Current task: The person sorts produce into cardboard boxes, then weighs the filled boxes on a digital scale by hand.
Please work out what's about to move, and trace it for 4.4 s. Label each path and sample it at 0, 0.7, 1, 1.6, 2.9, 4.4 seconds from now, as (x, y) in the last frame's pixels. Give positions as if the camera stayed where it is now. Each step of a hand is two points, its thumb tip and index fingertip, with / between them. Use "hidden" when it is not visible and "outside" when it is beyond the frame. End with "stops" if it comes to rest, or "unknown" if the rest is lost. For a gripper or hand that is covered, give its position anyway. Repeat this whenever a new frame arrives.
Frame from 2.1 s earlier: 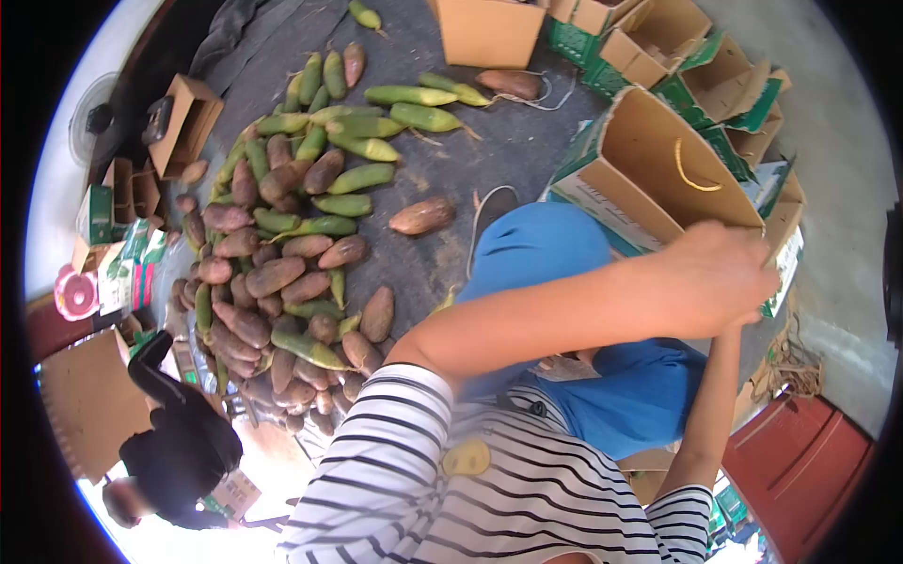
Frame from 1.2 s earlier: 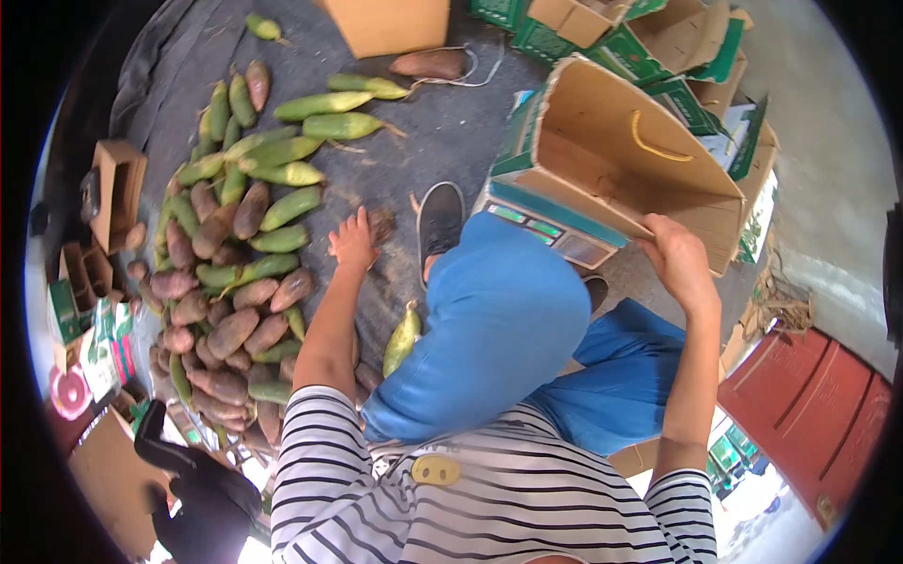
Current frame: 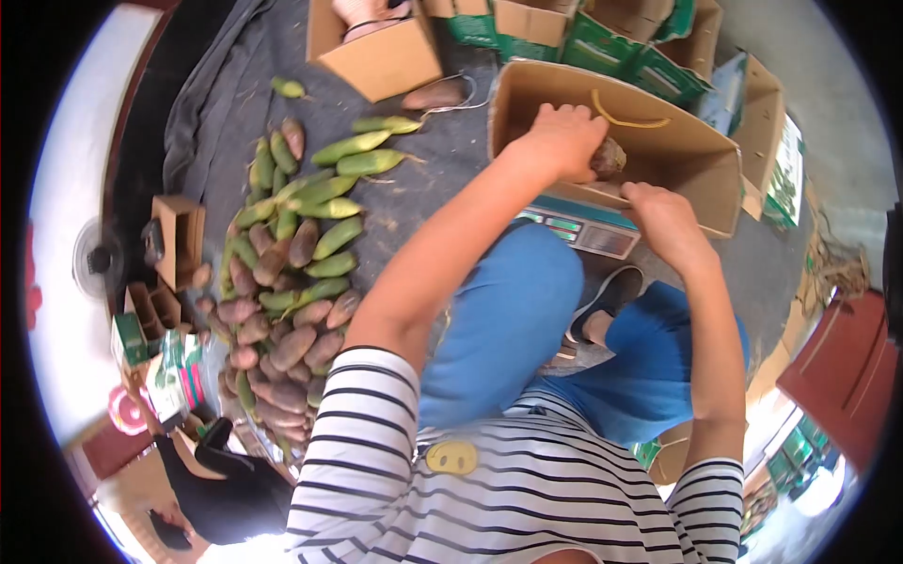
cardboard box with yellow handle and tucked flaps: (615, 148) (584, 140) (564, 144) (570, 140) (570, 159) (610, 157)
purple radish: (604, 155) (582, 178) stops
short green radish: (337, 237) (337, 237) (329, 240) (342, 245) (331, 267) (331, 267)
long green radish: hidden hidden hidden hidden (344, 401) (600, 152)
left hand: (586, 175)/(592, 131) (369, 262)/(359, 247) (356, 242)/(351, 225) (376, 251)/(379, 236) (333, 399)/(330, 410) (440, 183)/(414, 147)
right hand: (631, 214)/(633, 204) (623, 210)/(622, 196) (616, 207)/(615, 195) (616, 209)/(615, 197) (618, 211)/(614, 190) (626, 218)/(620, 195)

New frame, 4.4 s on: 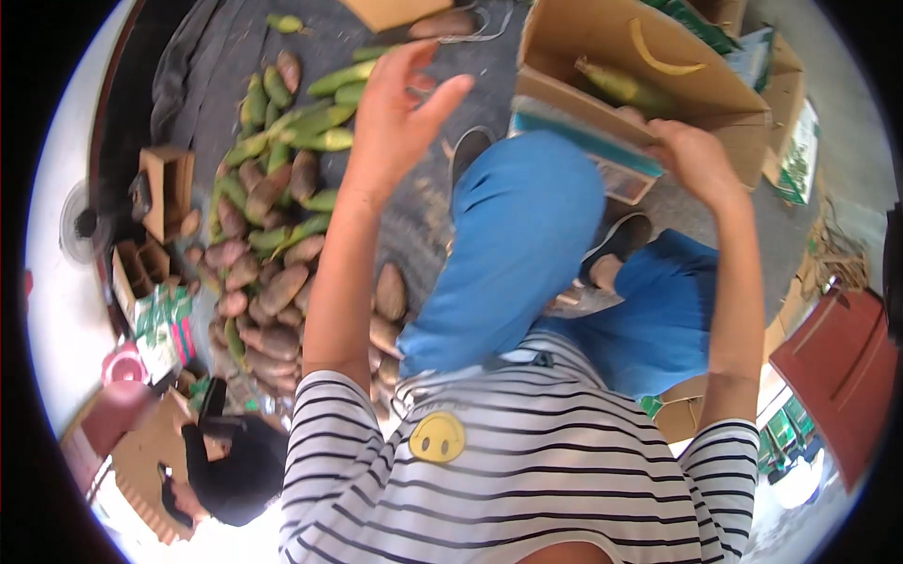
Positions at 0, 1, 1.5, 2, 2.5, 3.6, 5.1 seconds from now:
cardboard box with yellow handle and tucked flaps: (642, 87) (603, 84) (645, 75) (664, 84) (607, 82) (600, 77) (588, 83)
reddish purple radish: hidden (380, 349) (344, 201) (617, 74) (564, 61) stops
left hand: (463, 84)/(434, 47) (395, 326)/(372, 341) (358, 198)/(314, 189) (625, 79)/outside (329, 277)/(315, 269) (357, 312)/(331, 300) (401, 300)/(371, 280)

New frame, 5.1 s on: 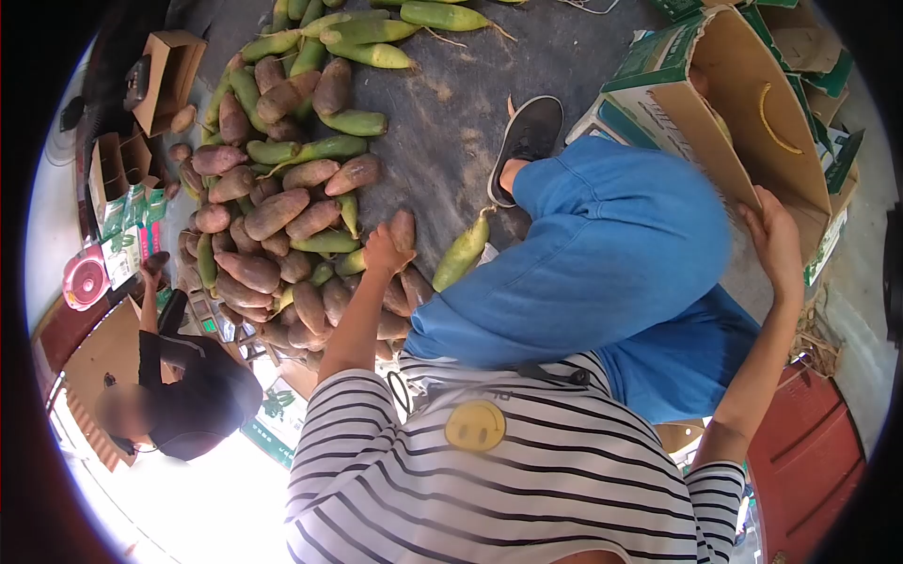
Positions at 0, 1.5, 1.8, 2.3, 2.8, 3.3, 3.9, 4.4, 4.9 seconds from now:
cardboard box with yellow handle and tucked flaps: (720, 124) (726, 127) (741, 153) (727, 131) (725, 127) (728, 130) (717, 126) (741, 145) (731, 129)
large purple radish: (402, 234) (540, 30) (727, 92) (710, 139) stops
pale green radish: (461, 252) (461, 252) (461, 252) (461, 252) (460, 258) (416, 163) (749, 115) (740, 135) (740, 135)
left hand: (412, 255)/(382, 225) (730, 141)/outside (794, 170)/(857, 129) (463, 173)/(451, 155) (490, 220)/(484, 215) (413, 173)/(415, 156) (811, 106)/(799, 49) unknown
right hand: (744, 209)/(750, 192) (749, 216)/(756, 207) (747, 216)/(755, 209) (748, 220)/(759, 214) (746, 212)/(755, 203) (748, 222)/(758, 214) (747, 222)/(756, 219) (795, 228)/(793, 232) (788, 223)/(789, 226)

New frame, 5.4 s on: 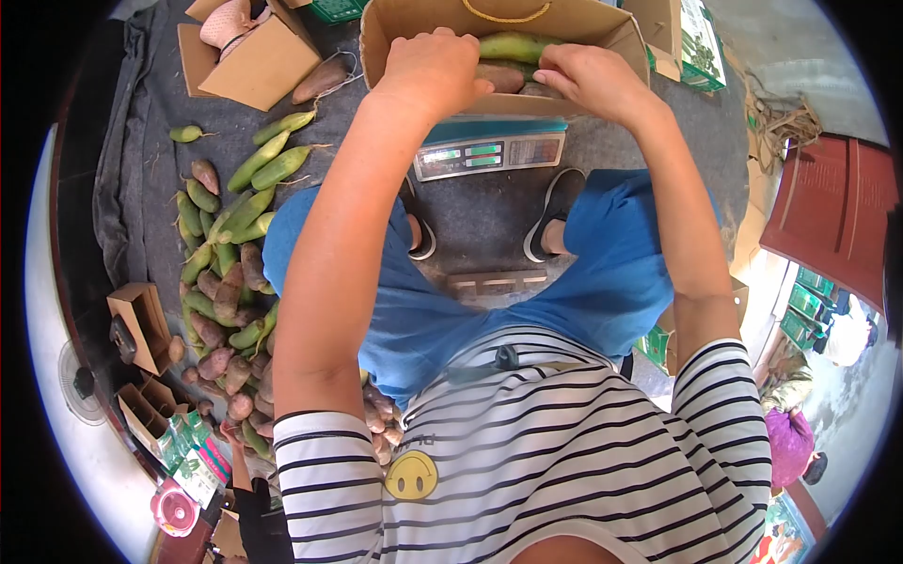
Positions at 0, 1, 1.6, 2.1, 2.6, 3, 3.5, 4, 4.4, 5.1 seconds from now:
cardboard box with yellow handle and tucked flaps: (501, 56) (477, 50) (685, 223) (690, 276) (690, 278) (690, 278) (690, 278) (682, 292) (676, 322) (673, 323)
cardboard produce box with yellow handle: hidden (722, 319) (722, 319) (722, 319) (707, 352) (688, 366) (662, 373) stops
left hand: (482, 84)/(461, 55) (492, 105)/(491, 97) (712, 224)/(710, 221) (693, 155)/(700, 145) (536, 114)/(537, 99) (529, 118)/(531, 103) (552, 131)/(556, 116) (543, 134)/(546, 118) (553, 137)/(553, 117) (522, 132)/(518, 107)
right hand: (540, 72)/(552, 67) (550, 18)/(552, 9) (722, 275)/(722, 277) (698, 328)/(693, 335) (688, 376)/(688, 384) (655, 410)/(651, 415) (720, 323)/(715, 330) (702, 335)/(700, 341) (728, 336)/(726, 343) (693, 114)/(689, 106)

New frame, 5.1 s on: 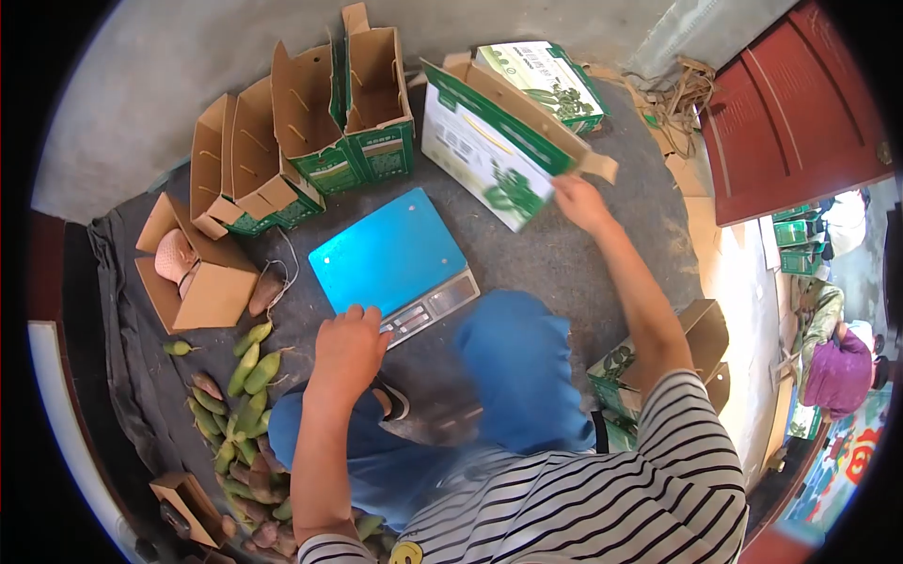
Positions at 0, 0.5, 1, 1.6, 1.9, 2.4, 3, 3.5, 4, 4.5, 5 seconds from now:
cardboard box with open flaps: (505, 141) (568, 216) (562, 217) (558, 214) (554, 201) (353, 248) (363, 268) (346, 259) (338, 257) (355, 273) (356, 272)
oblong purple radish: hidden hidden hidden hidden hidden (312, 541) (312, 541) (312, 541) (316, 534) (322, 528) (310, 498)
left hand: (383, 339)/(372, 321) (388, 339)/(374, 324) (385, 341)/(375, 323) (382, 341)/(371, 326) (377, 349)/(363, 335) (408, 385)/(392, 373) (412, 385)/(398, 371) (290, 464)/(263, 458) (321, 536)/(313, 533) (327, 529)/(309, 530) (324, 497)/(300, 502)
right hand: (558, 192)/(553, 184) (661, 269)/(664, 265) (559, 287)/(579, 229) (570, 255)/(576, 247) (588, 257)/(599, 249) (397, 284)/(392, 272) (410, 328)/(373, 293) (383, 303)/(373, 291) (382, 318)/(363, 302) (387, 318)/(375, 306) (387, 313)/(379, 301)

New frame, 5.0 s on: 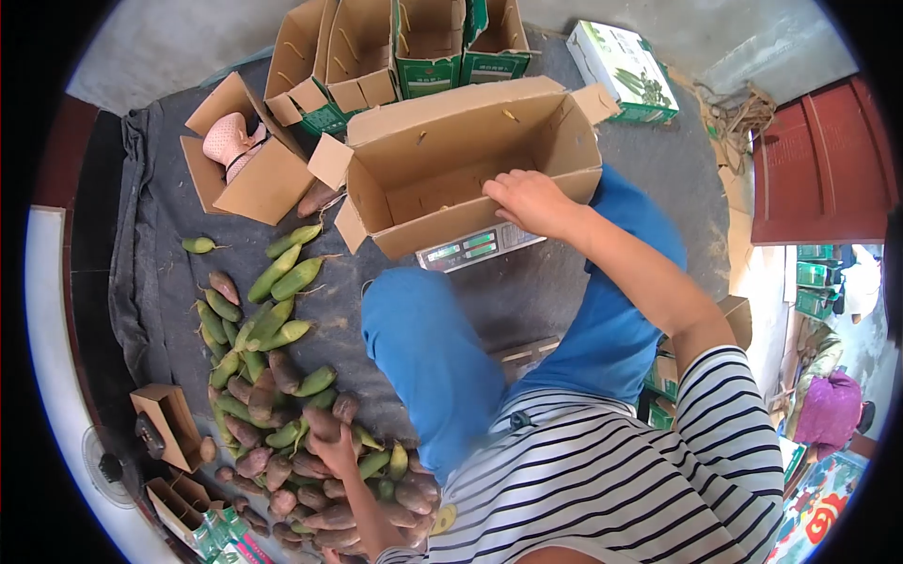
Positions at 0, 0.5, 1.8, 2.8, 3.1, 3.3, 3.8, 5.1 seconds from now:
cardboard box with open flaps: (468, 169) (482, 166) (435, 193) (443, 174) (480, 164) (444, 192) (432, 196) (459, 166)
oblong purple radish: (323, 424) (429, 150) hidden (424, 193) stops
tapered purple radish: hidden hidden (324, 428) (310, 377) (419, 120) (472, 172) stops
dark purple radish: hidden hidden hidden hidden hidden hidden (444, 511) (325, 389)
left hand: (341, 424)/(310, 428) (448, 185)/(410, 134) (326, 443)/(304, 435) (309, 378)/(298, 374) (391, 206)/(355, 176) (339, 302)/(306, 282) (454, 492)/(437, 497) (354, 403)/(300, 401)
right hand: (500, 212)/(499, 196) (502, 209)/(500, 197) (487, 207)/(478, 193) (490, 208)/(480, 193) (493, 208)/(486, 196) (491, 213)/(482, 199) (496, 205)/(482, 190) (496, 209)/(488, 193)

